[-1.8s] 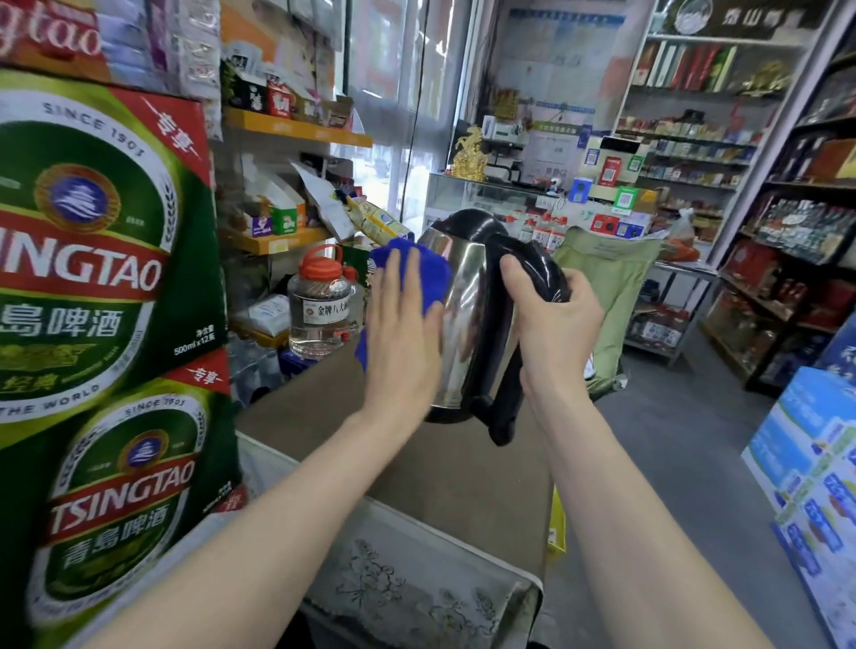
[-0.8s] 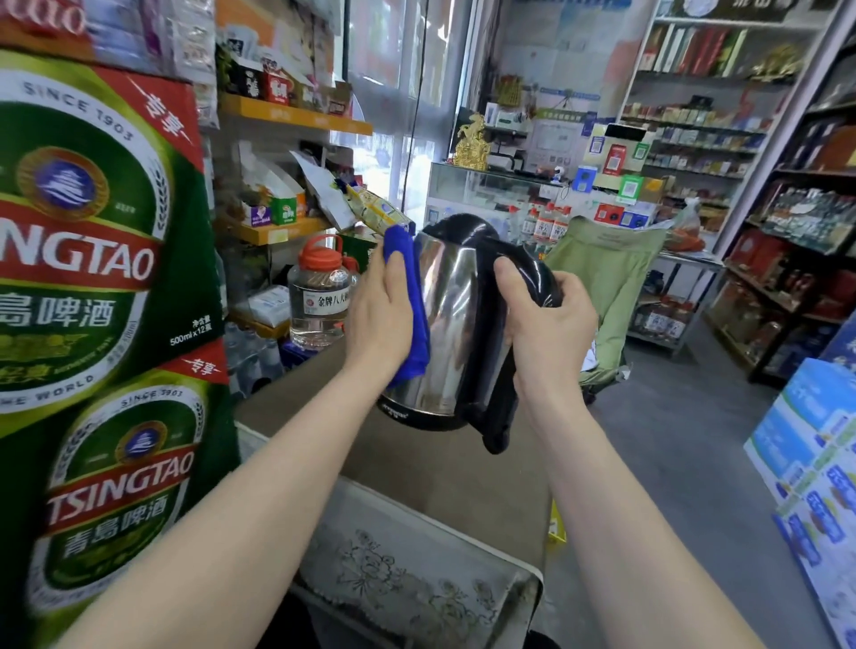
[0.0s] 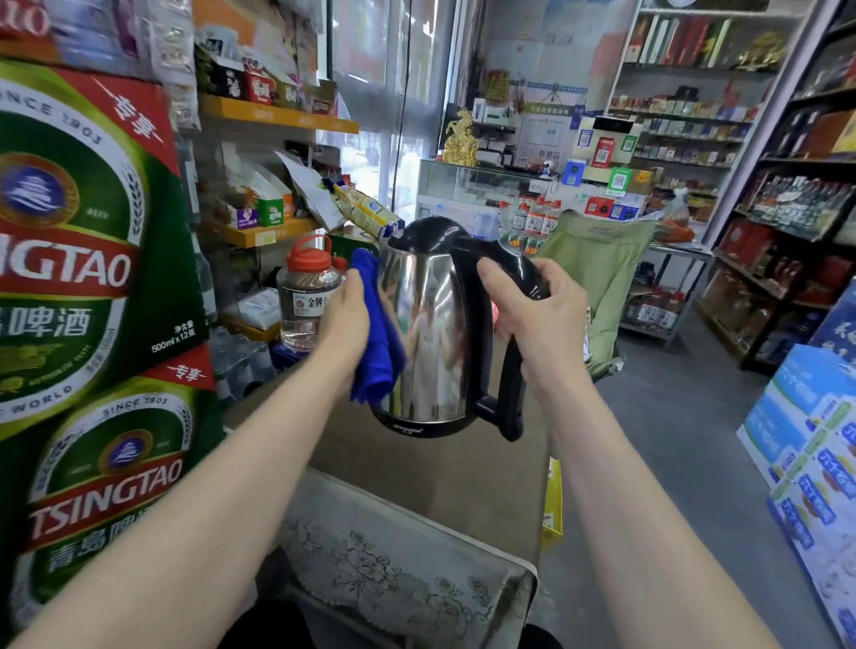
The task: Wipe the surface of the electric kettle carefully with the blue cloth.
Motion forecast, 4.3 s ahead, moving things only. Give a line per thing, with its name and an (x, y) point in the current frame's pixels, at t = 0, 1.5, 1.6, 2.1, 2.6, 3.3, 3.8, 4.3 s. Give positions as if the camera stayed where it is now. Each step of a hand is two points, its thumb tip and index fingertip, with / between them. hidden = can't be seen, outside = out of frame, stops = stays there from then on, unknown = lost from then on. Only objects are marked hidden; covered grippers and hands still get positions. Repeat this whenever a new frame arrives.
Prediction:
stainless steel electric kettle: (435, 328) (471, 290) (467, 302) (460, 333) (441, 365) (454, 329) (471, 288) (456, 322)
blue cloth: (374, 332) (435, 290) (447, 275) (428, 292) (417, 287) (441, 282) (374, 320) (398, 302)
left hand: (353, 269)/(380, 289) (472, 317)/(441, 254) (472, 283)/(436, 225) (444, 305)/(439, 255) (417, 233)/(414, 262) (452, 278)/(434, 227) (358, 275)/(379, 285) (389, 238)/(410, 272)
right hand: (483, 263)/(504, 282) (523, 231)/(539, 271) (507, 238)/(523, 276) (480, 260)/(488, 288) (486, 277)/(488, 315) (533, 243)/(532, 304) (604, 192)/(579, 231) (577, 214)/(556, 255)

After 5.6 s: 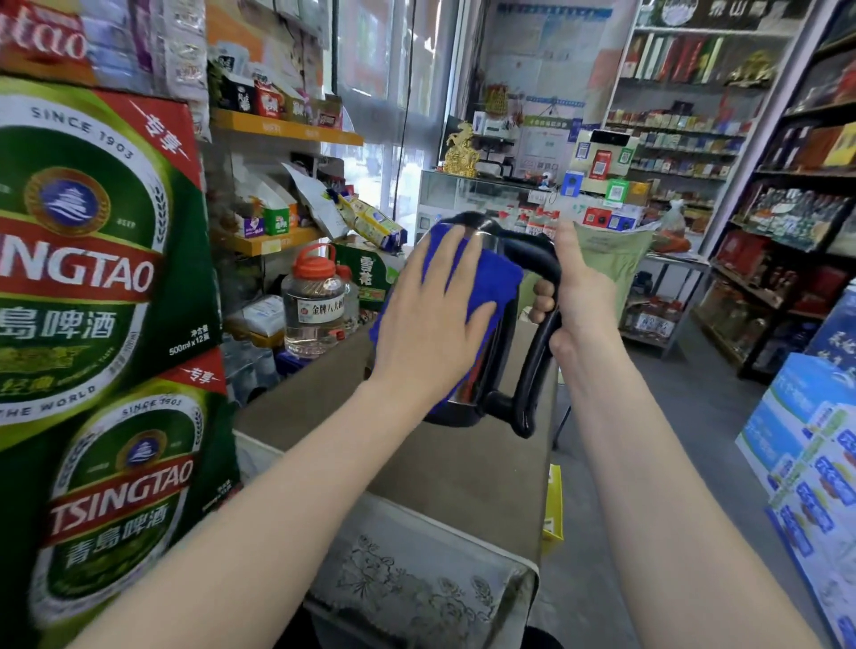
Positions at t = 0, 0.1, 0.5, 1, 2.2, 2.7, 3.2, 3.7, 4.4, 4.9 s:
stainless steel electric kettle: (471, 321) (464, 306) (449, 325) (450, 308) (456, 374) (453, 364) (459, 373) (445, 358) (419, 342) (416, 353)
blue cloth: (461, 288) (444, 337) (449, 258) (380, 314) (429, 376) (549, 361) (471, 323) (449, 314) (442, 413) (483, 485)
left hand: (485, 303)/(466, 243) (485, 366)/(467, 296) (476, 257)/(436, 198) (372, 249)/(393, 285) (429, 328)/(429, 318) (488, 379)/(471, 379) (426, 296)/(449, 327) (389, 274)/(416, 309) (342, 283)/(376, 312) (372, 296)/(367, 321)
right hand: (559, 218)/(544, 262) (563, 224)/(546, 268) (534, 217)/(530, 271) (559, 213)/(543, 250) (481, 336)/(485, 335) (572, 309)/(567, 310) (476, 342)/(478, 312) (468, 341)/(455, 308) (459, 432)/(433, 417) (469, 456)/(456, 435)

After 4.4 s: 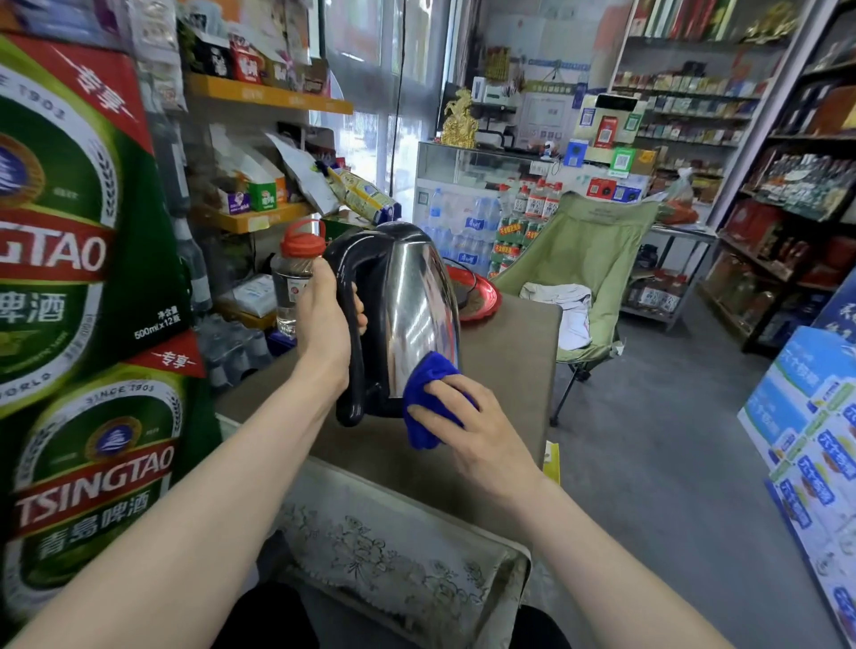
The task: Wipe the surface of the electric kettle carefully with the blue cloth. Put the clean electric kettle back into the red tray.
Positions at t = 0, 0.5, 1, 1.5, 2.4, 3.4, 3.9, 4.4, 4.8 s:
stainless steel electric kettle: (401, 321) (398, 334) (445, 329) (487, 269) (539, 257) (433, 259) (443, 262) (436, 265) (430, 271)
blue cloth: (431, 395) (475, 467) (475, 444) stops
left hand: (316, 259)/(354, 290) (348, 272)/(344, 299) (401, 270)/(403, 282) (442, 217)/(437, 217) (514, 225)/(509, 217) (426, 239)/(414, 232) (436, 244)/(423, 234) (431, 251)/(416, 241) (432, 280)/(395, 273)
right hand: (447, 415)/(420, 400) (459, 439)/(447, 417) (493, 321)/(473, 352) (538, 255)/(519, 277) (578, 237)/(567, 256) (462, 246)/(447, 257) (469, 251)/(457, 253) (466, 246)/(450, 260) (477, 255)/(471, 258)

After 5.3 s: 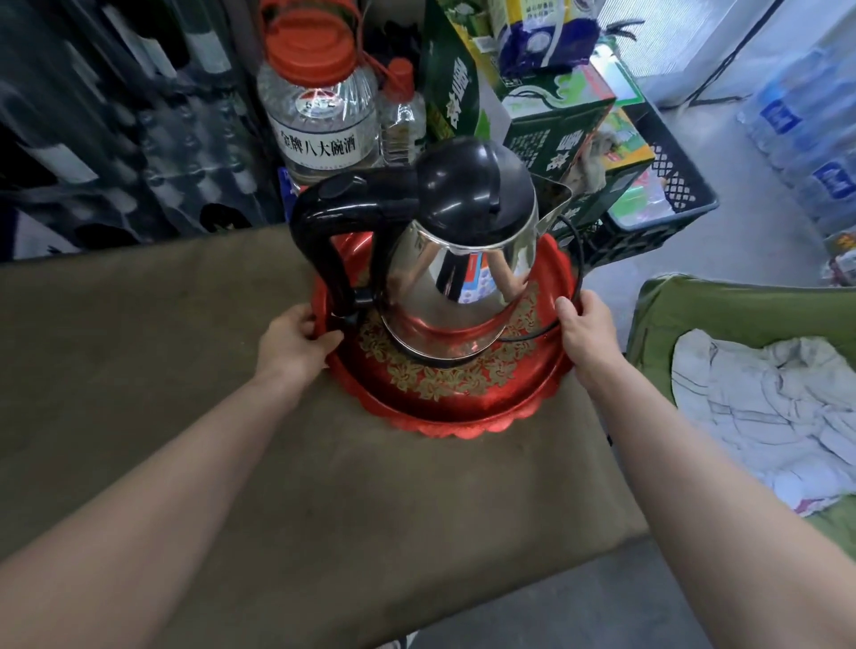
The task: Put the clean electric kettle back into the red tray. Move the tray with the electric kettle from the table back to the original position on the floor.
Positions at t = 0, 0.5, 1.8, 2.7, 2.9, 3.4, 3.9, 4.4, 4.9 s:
stainless steel electric kettle: (452, 254) (375, 331) hidden hidden hidden hidden hidden hidden hidden
round red tray: (445, 364) (386, 491) hidden hidden hidden hidden hidden hidden hidden
left hand: (337, 338)/(334, 314) (217, 447)/(207, 404) unknown
right hand: (559, 295)/(554, 307) (536, 358)/(535, 376) unknown

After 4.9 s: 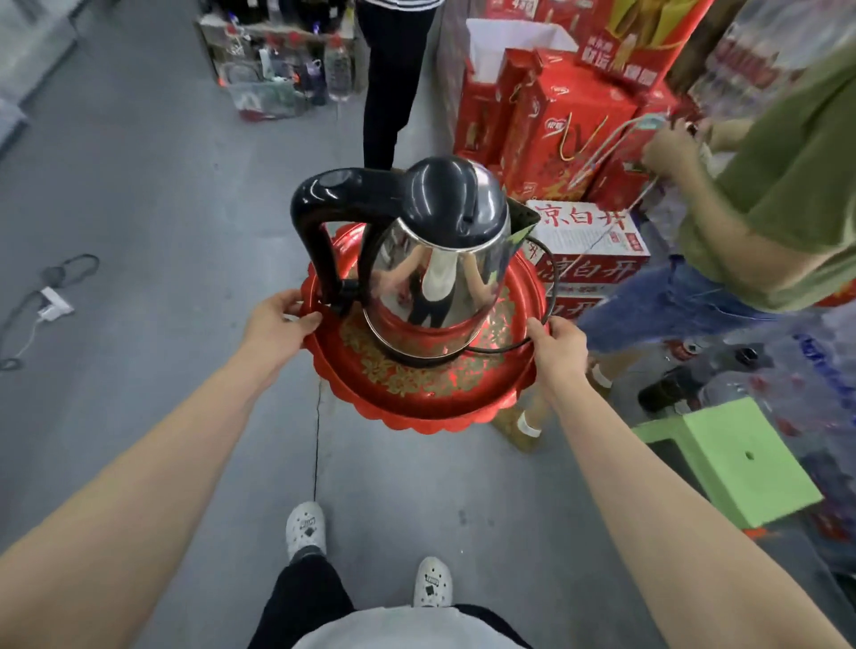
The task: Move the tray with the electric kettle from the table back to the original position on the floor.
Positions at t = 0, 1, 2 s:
stainless steel electric kettle: (435, 261) (511, 144) (600, 222)
round red tray: (425, 364) (484, 191) (579, 230)
left hand: (316, 315)/(315, 297) (434, 139)/(438, 130) (555, 198)/(556, 197)
right hand: (533, 320)/(540, 339) (555, 191)/(552, 209) (621, 256)/(617, 259)

